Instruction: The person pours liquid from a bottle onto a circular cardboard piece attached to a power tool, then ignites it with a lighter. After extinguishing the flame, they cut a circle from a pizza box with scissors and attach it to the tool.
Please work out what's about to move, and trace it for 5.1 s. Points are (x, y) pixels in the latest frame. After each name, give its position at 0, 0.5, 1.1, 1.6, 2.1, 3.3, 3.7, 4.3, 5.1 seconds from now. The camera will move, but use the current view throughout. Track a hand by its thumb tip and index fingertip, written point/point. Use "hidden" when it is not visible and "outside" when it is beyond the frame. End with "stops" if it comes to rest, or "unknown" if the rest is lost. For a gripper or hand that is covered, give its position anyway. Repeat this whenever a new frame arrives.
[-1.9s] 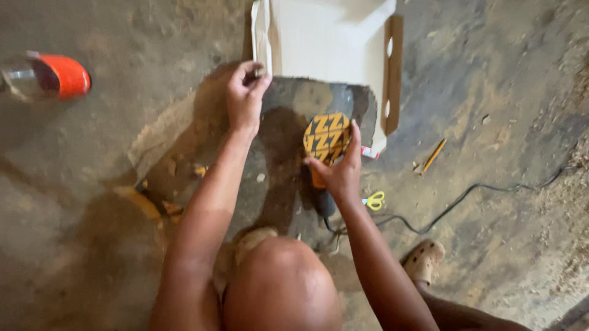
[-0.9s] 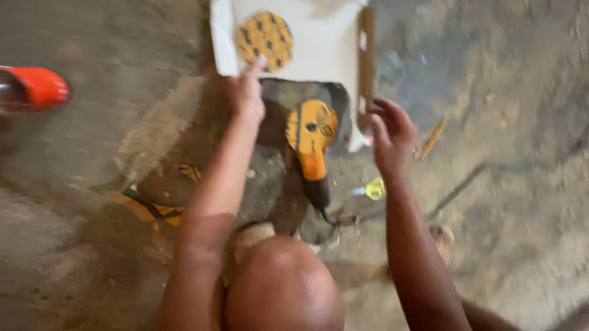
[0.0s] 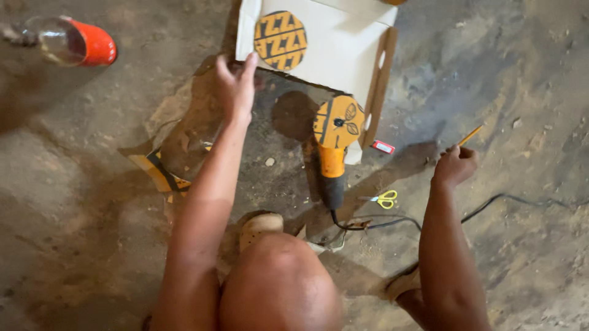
round cardboard cutout with ZZ lettering: (280, 40) (280, 40) (280, 40) (280, 40) (280, 40) (280, 40) (280, 40) (269, 101) (262, 144)
yellow pencil: (467, 138) (393, 76) (329, 9) (280, 11) hidden (292, 59) (327, 66) (375, 53) (424, 144)
left hand: (258, 48)/(239, 45) (283, 50)/(265, 25) (316, 77)/(303, 43) (316, 80)/(299, 43) (322, 65)/(304, 73) (288, 49)/(289, 41) (289, 60)/(294, 43) unknown
right hand: (458, 137)/(458, 140) (405, 94)/(404, 87) (327, 4)/outside (273, 0)/(277, 1) unknown

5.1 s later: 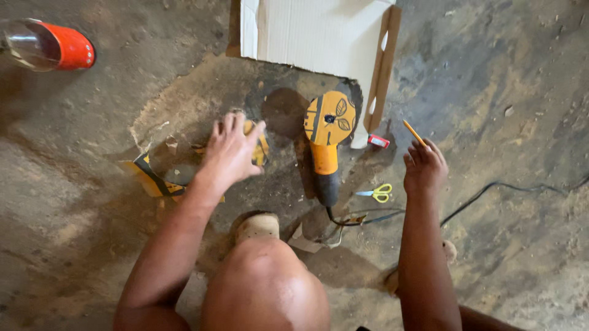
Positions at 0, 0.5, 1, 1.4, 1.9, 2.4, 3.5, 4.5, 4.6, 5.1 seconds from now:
round cardboard cutout with ZZ lettering: (252, 144) (251, 157) stops
clear plastic bottle with red label: (50, 46) (50, 46) (96, 50) (293, 151) (305, 175) (375, 142) (372, 136) stops
small crumpled bottle stopper: outside outside (27, 28) (264, 146) (279, 197) (261, 158) (251, 160) (259, 165) (259, 164) (264, 168)
left hand: (262, 175)/(263, 122) (221, 147)/(186, 130) (119, 44)/(59, 26) (278, 164)/(264, 127) (277, 167)/(269, 169) (251, 131)/(246, 134) (249, 135)/(243, 137) (263, 140)/(256, 141) (264, 140)/(256, 141) (268, 142)/(263, 144)
right hand: (430, 147)/(425, 137) (434, 155)/(438, 149) (351, 101)/(363, 80) (284, 174)/(294, 124) (307, 195)/(314, 158) (375, 165)/(389, 132) (377, 157)/(388, 122) (390, 152)/(391, 117) stops

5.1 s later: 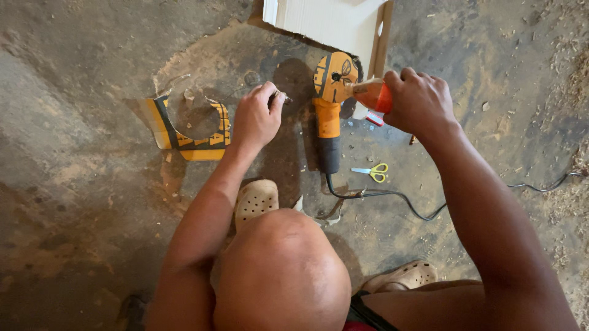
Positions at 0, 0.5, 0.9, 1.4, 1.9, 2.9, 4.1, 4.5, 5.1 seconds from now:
clear plastic bottle with red label: (374, 95) (376, 95) (381, 95) (387, 94) (393, 91) (356, 73) (376, 106) (372, 105) (375, 110)
small crumpled bottle stopper: (281, 97) (282, 98) (288, 98) (289, 98) (289, 98) (284, 98) (349, 81) (348, 83) (374, 81)
left hand: (281, 93)/(275, 97) (285, 95)/(278, 98) (290, 95)/(282, 98) (290, 94)/(282, 97) (290, 94)/(281, 96) (284, 93)/(277, 95) (350, 69)/(343, 71) (358, 76)/(350, 79) (318, 119)/(316, 103)
right hand: (390, 115)/(391, 81) (391, 112)/(393, 82) (398, 116)/(398, 82) (404, 114)/(402, 82) (410, 112)/(410, 78) (373, 95)/(375, 58) (369, 131)/(380, 98) (368, 130)/(379, 97) (357, 134)/(367, 102)

